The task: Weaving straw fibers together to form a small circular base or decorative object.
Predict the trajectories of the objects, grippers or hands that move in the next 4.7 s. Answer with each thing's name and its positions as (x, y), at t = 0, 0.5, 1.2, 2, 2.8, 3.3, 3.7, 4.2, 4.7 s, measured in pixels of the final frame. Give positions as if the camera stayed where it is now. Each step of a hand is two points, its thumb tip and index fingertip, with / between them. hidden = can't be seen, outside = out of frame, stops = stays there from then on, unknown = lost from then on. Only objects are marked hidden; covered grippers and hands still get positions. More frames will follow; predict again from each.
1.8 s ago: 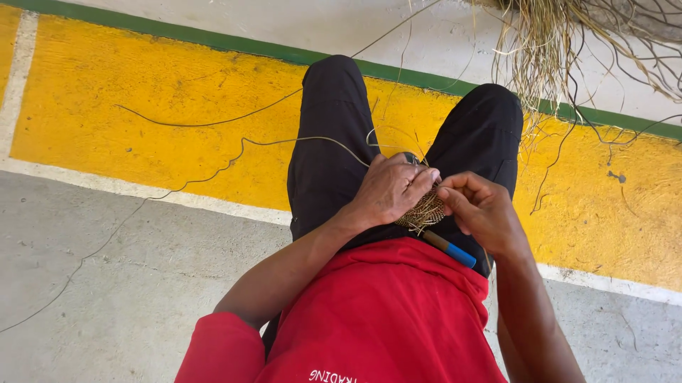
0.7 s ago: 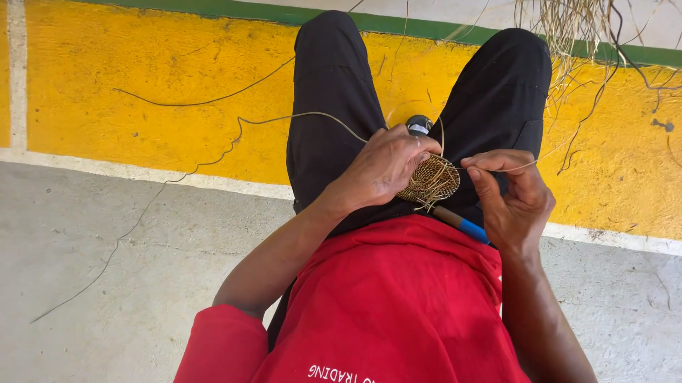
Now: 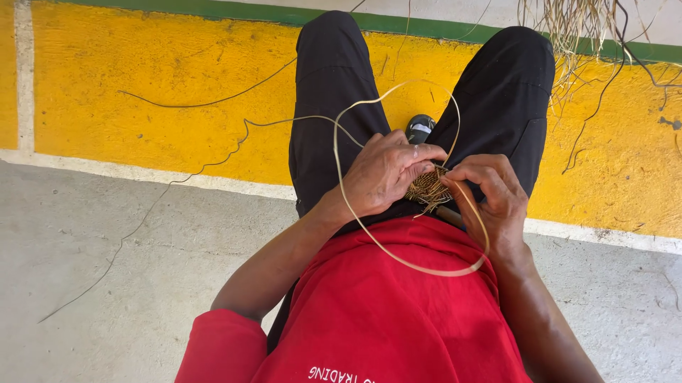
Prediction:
small round woven straw base: (428, 186) (436, 195) (437, 193) (432, 190) (430, 189) (434, 189) (443, 192) (443, 193) (436, 186)
long pale straw weaving strand: (346, 202) (331, 255) (422, 285) (497, 130) (422, 111) (423, 106) (417, 104) (452, 93) (493, 81)
left hand: (428, 170)/(443, 158) (427, 185)/(449, 178) (431, 190)/(453, 184) (437, 176)/(441, 170) (433, 171)/(439, 169) (434, 176)/(450, 170) (436, 181)/(452, 178) (440, 180)/(452, 177) (438, 162)/(434, 158)
right hand: (444, 179)/(456, 173) (459, 188)/(457, 178) (488, 94)/(485, 92) outside (462, 163)/(458, 154) (442, 194)/(443, 193) (451, 144)/(462, 156) unknown

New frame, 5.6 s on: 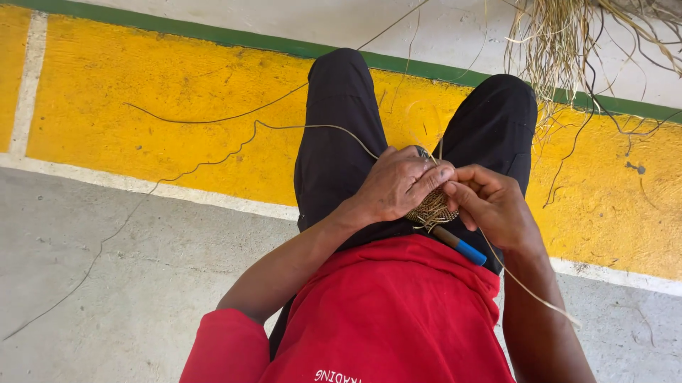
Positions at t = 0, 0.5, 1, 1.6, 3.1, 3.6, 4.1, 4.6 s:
small round woven straw base: (432, 204) (428, 198) (429, 200) (426, 198) (416, 210) (419, 225) (419, 226) (416, 221)
long pale straw weaving strand: (517, 282) (545, 220) (533, 167) (562, 119) (503, 316) (494, 301) (499, 305) (483, 326)
left hand: (449, 177)/(445, 183) (442, 163)/(430, 177) (426, 177)/(432, 174) (426, 181)/(426, 169) (418, 233)/(405, 222) (399, 227)/(395, 217) (404, 228)/(394, 221) (415, 227)/(396, 220)
right hand: (453, 187)/(444, 181) (571, 234)/(561, 223) (453, 187)/(461, 183) (450, 180)/(457, 179) (434, 236)/(444, 228) (440, 251)/(438, 240) (439, 249)/(430, 231) (438, 234)/(442, 223)

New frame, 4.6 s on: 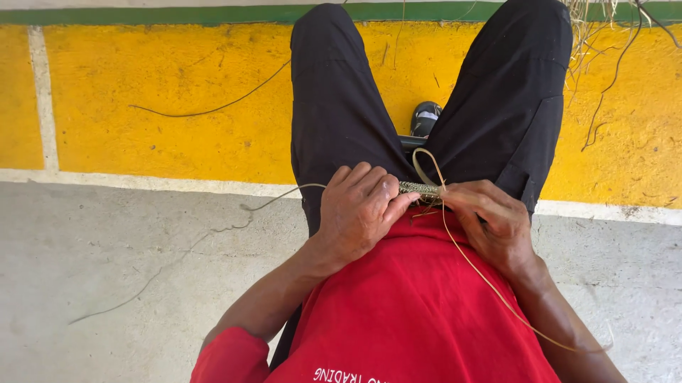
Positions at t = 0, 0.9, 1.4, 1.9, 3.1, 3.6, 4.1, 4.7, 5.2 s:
small round woven straw base: (419, 191) (442, 172) (440, 182) (440, 180) (449, 188) (445, 185) (423, 177) stops
long pale straw weaving strand: (501, 298) (539, 332) (619, 283) (483, 101) (469, 98) hidden hidden (471, 57) (493, 23)
left hand: (417, 199)/(394, 194) (438, 165)/(444, 157) (427, 171)/(453, 164) (429, 169)/(447, 162) (440, 177)/(459, 170) (436, 174)/(445, 164) (433, 154)/(429, 154) (439, 146)/(432, 145) (423, 156)/(432, 152)
right hand: (447, 202)/(449, 190) (479, 127)/(471, 124) (471, 154)/(460, 136) (523, 50)/(511, 53) outside unknown

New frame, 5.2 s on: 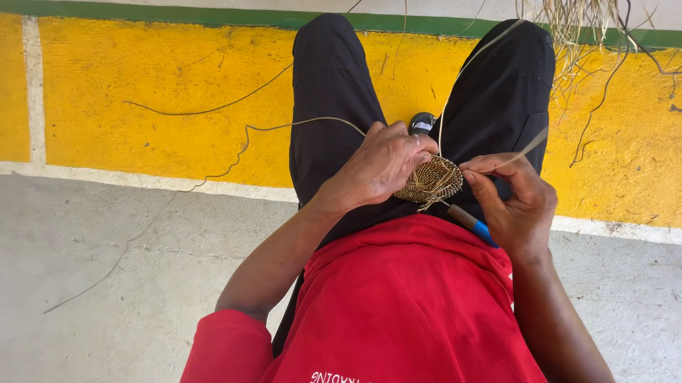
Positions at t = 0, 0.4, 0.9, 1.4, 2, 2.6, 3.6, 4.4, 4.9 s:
small round woven straw base: (430, 179) (434, 177) (428, 183) (437, 187) (441, 187) (439, 185) (441, 193) stops
long pale straw weaving strand: (501, 35) (566, 68) (523, 143) (491, 314) (535, 266) (583, 214) (474, 98) (474, 116) hidden
left hand: (426, 160)/(435, 156) (426, 161)/(443, 150) (428, 165)/(452, 147) (419, 176)/(448, 161) (431, 178)/(460, 168) (433, 171)/(453, 163) (428, 178)/(454, 171) (440, 177)/(457, 172) (440, 178)/(459, 172)
right hand: (468, 172)/(476, 169) (469, 167)/(476, 161) (446, 172)/(455, 168) (459, 156)/(443, 151) unknown

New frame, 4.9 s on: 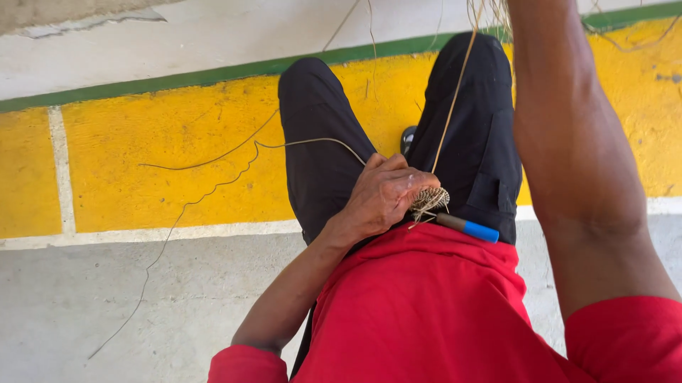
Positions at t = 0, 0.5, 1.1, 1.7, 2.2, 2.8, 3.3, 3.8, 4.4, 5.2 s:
small round woven straw base: (425, 199) (416, 187) (411, 189) (413, 188) (411, 191) (420, 202) (419, 193) (417, 190) (416, 187) (411, 190)
long pale straw weaving strand: hidden hidden (469, 189) (441, 65) (526, 142) (511, 210) (532, 239) (486, 168) (430, 81) (416, 135)
left hand: (420, 189)/(435, 181) (418, 169)/(416, 168) (416, 158)/(413, 168) (409, 174)/(414, 170) (408, 173)/(425, 155) (411, 193)/(433, 177) (412, 185)/(428, 172) (415, 176)/(428, 166) (409, 173)/(426, 154) (412, 169)/(413, 159)

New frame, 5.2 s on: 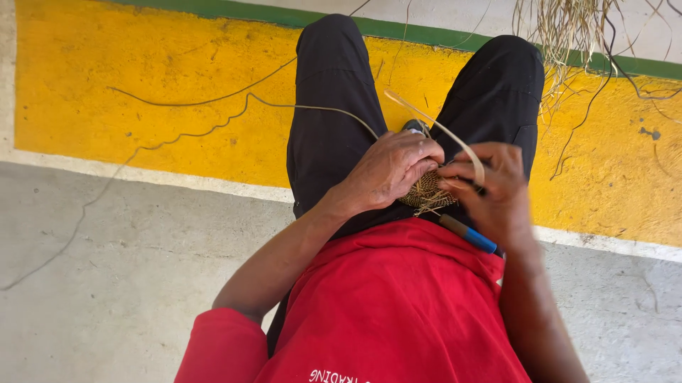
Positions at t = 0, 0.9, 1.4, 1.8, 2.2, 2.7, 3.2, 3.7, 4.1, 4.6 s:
small round woven straw base: (428, 188) (436, 191) (439, 196) (441, 199) (437, 197) (441, 197) (440, 201) (436, 197) (440, 195) (436, 191)
long pale straw weaving strand: (448, 133) (391, 141) (381, 150) (419, 190) (498, 110) (413, 29) (566, 298) (592, 294) (473, 114) (541, 257)
left hand: (435, 167)/(439, 158) (435, 172)/(439, 167) (436, 178)/(448, 174) (434, 185)/(451, 181) (435, 179)/(449, 177) (438, 179)/(446, 179) (439, 184)/(448, 180) (428, 184)/(452, 178) (435, 186)/(453, 182) (432, 175)/(450, 170)
right hand: (452, 177)/(461, 163) (455, 149)/(459, 161) (461, 179)/(464, 179) (455, 136)/(457, 147) (452, 137)/(449, 137) (493, 89)/(507, 126) (478, 161)/(468, 159) (449, 170)/(437, 167) (518, 61)/(509, 62) (455, 154)/(448, 155)

